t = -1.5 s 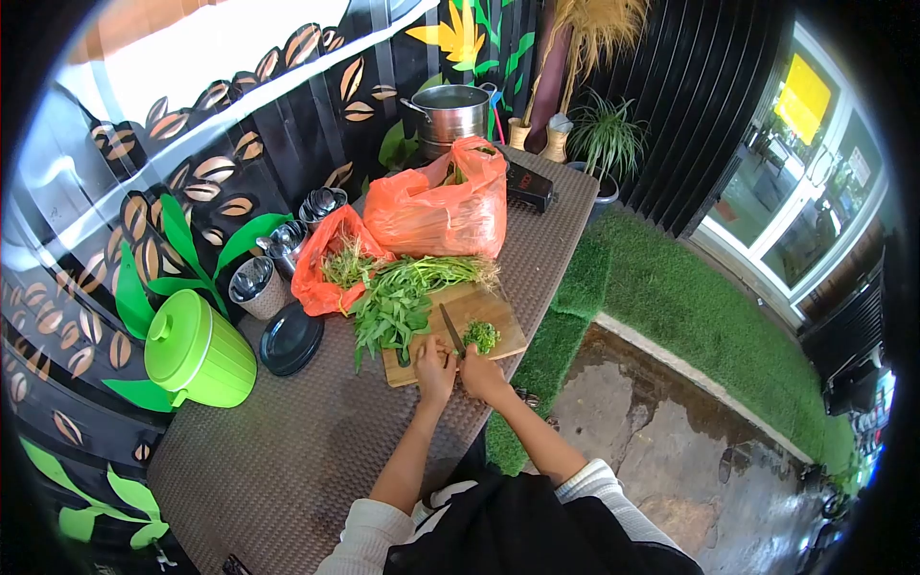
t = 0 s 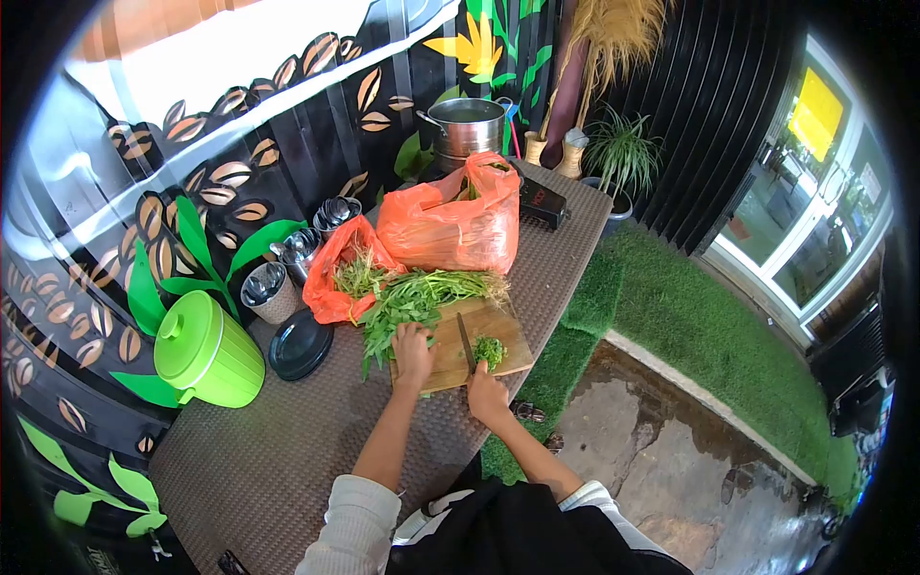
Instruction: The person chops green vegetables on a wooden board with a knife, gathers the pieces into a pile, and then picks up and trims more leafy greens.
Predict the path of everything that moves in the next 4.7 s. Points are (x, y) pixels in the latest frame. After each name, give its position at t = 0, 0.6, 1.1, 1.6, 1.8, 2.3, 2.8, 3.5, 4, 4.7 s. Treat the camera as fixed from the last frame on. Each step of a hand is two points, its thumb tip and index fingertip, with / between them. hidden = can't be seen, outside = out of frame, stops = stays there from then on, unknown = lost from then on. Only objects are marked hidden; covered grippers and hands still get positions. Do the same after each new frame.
kitchen knife with dark handle: (467, 348) (466, 346) (468, 345) (468, 344) (469, 345) (457, 354) (470, 351) (475, 323) (475, 359) (511, 350)
small bunch of leafy green stalks: hidden hidden (428, 307) (423, 303) (416, 301) (325, 226) (441, 370) (440, 376) (431, 384) (410, 381)
left hand: (437, 336)/(427, 332) (444, 321)/(445, 309) (451, 302)/(452, 300) (441, 279)/(442, 273) (435, 266)/(439, 258) (335, 208)/(331, 198) (444, 306)/(442, 301) (449, 330)/(457, 327) (432, 340)/(431, 331) (491, 371)/(487, 324)
right hand: (473, 379)/(485, 365) (471, 378)/(485, 366) (471, 375)/(484, 370) (472, 375)/(485, 370) (472, 375)/(486, 368) (470, 379)/(481, 372) (481, 380)/(492, 371) (480, 352)/(485, 349) (475, 361)/(481, 354) (523, 369)/(521, 375)

